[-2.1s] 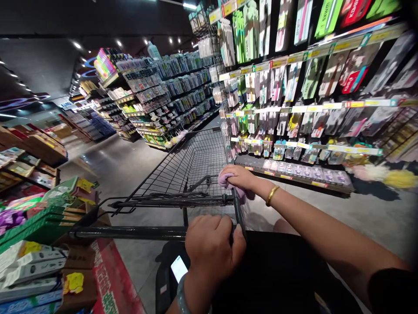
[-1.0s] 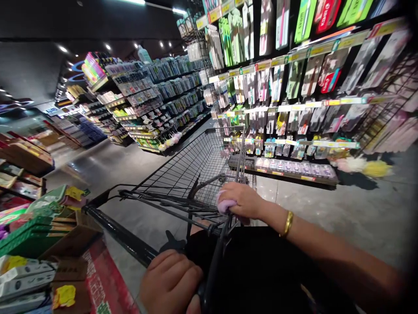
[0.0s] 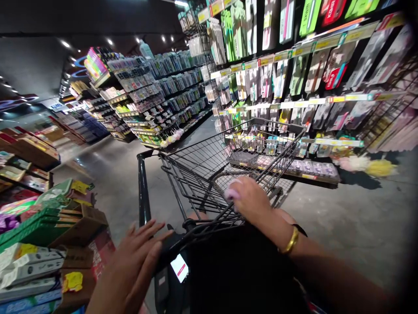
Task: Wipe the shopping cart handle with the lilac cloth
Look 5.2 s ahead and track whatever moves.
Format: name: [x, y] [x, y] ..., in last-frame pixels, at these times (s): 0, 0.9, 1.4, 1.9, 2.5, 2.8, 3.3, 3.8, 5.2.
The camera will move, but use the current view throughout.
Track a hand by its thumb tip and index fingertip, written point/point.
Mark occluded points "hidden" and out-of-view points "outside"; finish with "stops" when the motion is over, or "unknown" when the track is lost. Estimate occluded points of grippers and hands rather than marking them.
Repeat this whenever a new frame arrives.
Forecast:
black wire shopping cart: [219, 176] [245, 175] [249, 172] [250, 164] [260, 160] [270, 159] [282, 155] [292, 151] [293, 153]
lilac cloth: [231, 194] [198, 203] [212, 185] [259, 177] [302, 176] [299, 169] [312, 171] [347, 177] hidden
left hand: [166, 247]/[177, 234] [187, 200]/[186, 194] [204, 181]/[206, 182] [236, 172]/[224, 182] [236, 165]/[226, 174] [239, 161]/[230, 169] [247, 155]/[237, 163] [257, 151]/[245, 160] [264, 168]/[258, 171]
right hand: [233, 196]/[228, 193] [207, 208]/[199, 199] [215, 200]/[211, 200] [269, 184]/[258, 177] [307, 177]/[301, 171] [300, 175]/[294, 170] [316, 181]/[309, 170] [350, 184]/[353, 174] unknown

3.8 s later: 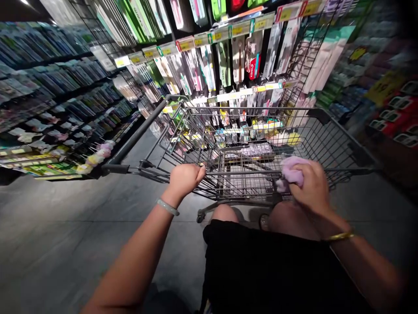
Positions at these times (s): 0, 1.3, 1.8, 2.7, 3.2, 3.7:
black wire shopping cart: [242, 157] [241, 153] [245, 146] [233, 136] [228, 130] [234, 136]
lilac cloth: [291, 172] hidden [259, 169] [222, 179] stops
left hand: [206, 167]/[196, 179] [219, 186]/[215, 188] [227, 178]/[220, 179] [176, 153]/[188, 152] [179, 153]/[189, 155] [180, 152]/[189, 154]

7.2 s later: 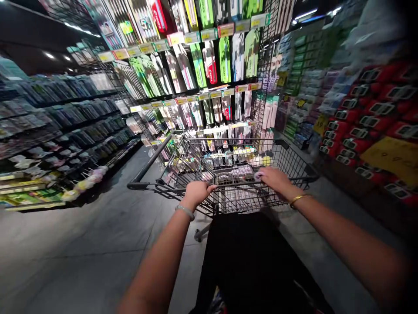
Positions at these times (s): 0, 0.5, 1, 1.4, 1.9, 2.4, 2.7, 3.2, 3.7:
black wire shopping cart: [229, 173] [230, 176] [223, 180] [217, 180] [212, 181] [211, 178] [209, 177] [206, 174] [203, 177]
lilac cloth: [259, 175] [242, 182] [251, 179] [257, 177] [244, 183] [248, 197] [239, 197] [235, 183] [246, 186]
left hand: [217, 185]/[206, 193] [212, 191]/[201, 198] [201, 196]/[191, 205] [212, 189]/[205, 195] [216, 187]/[210, 202] [212, 185]/[207, 201] [212, 183]/[208, 198] [208, 180]/[204, 195] [208, 181]/[205, 195]
right hand: [260, 175]/[256, 177] [245, 186]/[240, 183] unknown

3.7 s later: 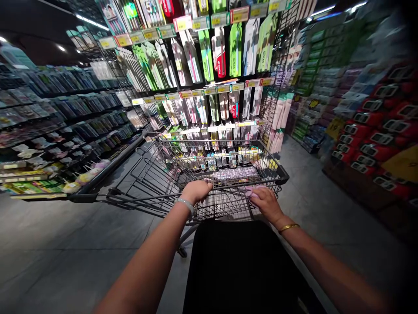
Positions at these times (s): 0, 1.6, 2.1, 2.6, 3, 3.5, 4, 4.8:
black wire shopping cart: [206, 179] [205, 181] [200, 183] [200, 186] [198, 186] [202, 180] [204, 184] [203, 184]
lilac cloth: [253, 193] [273, 193] [271, 194] [270, 198] [276, 185] [270, 179] [264, 157] [273, 167]
left hand: [211, 184]/[206, 200] [231, 188]/[223, 206] [223, 188]/[213, 208] [230, 188]/[222, 196] [258, 198]/[237, 206] [256, 195]/[235, 206] stops
right hand: [253, 199]/[249, 199] [272, 186]/[264, 183] [272, 187]/[265, 183] [278, 190]/[266, 186] [282, 180]/[273, 172] [274, 174]/[267, 165] [268, 159]/[262, 152] [275, 167]/[276, 163]

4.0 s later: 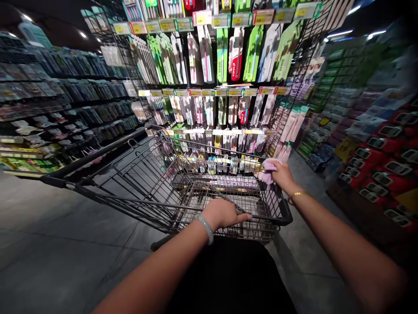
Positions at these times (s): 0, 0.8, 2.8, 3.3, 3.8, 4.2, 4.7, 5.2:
black wire shopping cart: [199, 192] [198, 192] [199, 188] [198, 187] [199, 187] [197, 188] [195, 191] [186, 187]
lilac cloth: [268, 170] [278, 183] hidden hidden hidden [290, 226] [269, 220] [254, 207]
left hand: [254, 216]/[228, 223] [254, 217]/[229, 223] [253, 216]/[227, 224] [254, 216]/[227, 224] [253, 215]/[227, 223] [253, 215]/[227, 224] [251, 216]/[226, 224] [254, 208]/[251, 184]
right hand: [273, 173]/[267, 164] [281, 184]/[282, 178] unknown

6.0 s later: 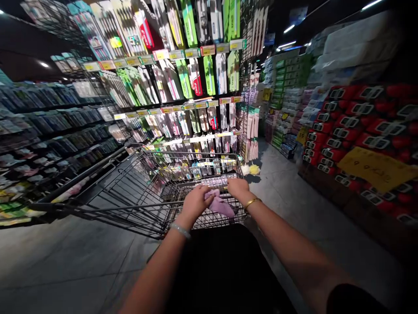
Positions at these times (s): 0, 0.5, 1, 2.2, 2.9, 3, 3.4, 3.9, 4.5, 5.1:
black wire shopping cart: [171, 192] [173, 192] [173, 192] [182, 192] [185, 194] [185, 194] [181, 196] stops
lilac cloth: [219, 203] [215, 193] [230, 191] [208, 199] [202, 206] [211, 210] [211, 222] [216, 197] [208, 195] [216, 197]
left hand: [215, 197]/[213, 195] [209, 195]/[210, 190] [230, 200]/[233, 197] [202, 202]/[204, 197] [206, 213]/[208, 208] [214, 214]/[216, 210] [213, 223]/[214, 220] [213, 201]/[213, 194] [204, 200]/[205, 193] [210, 203]/[213, 199]

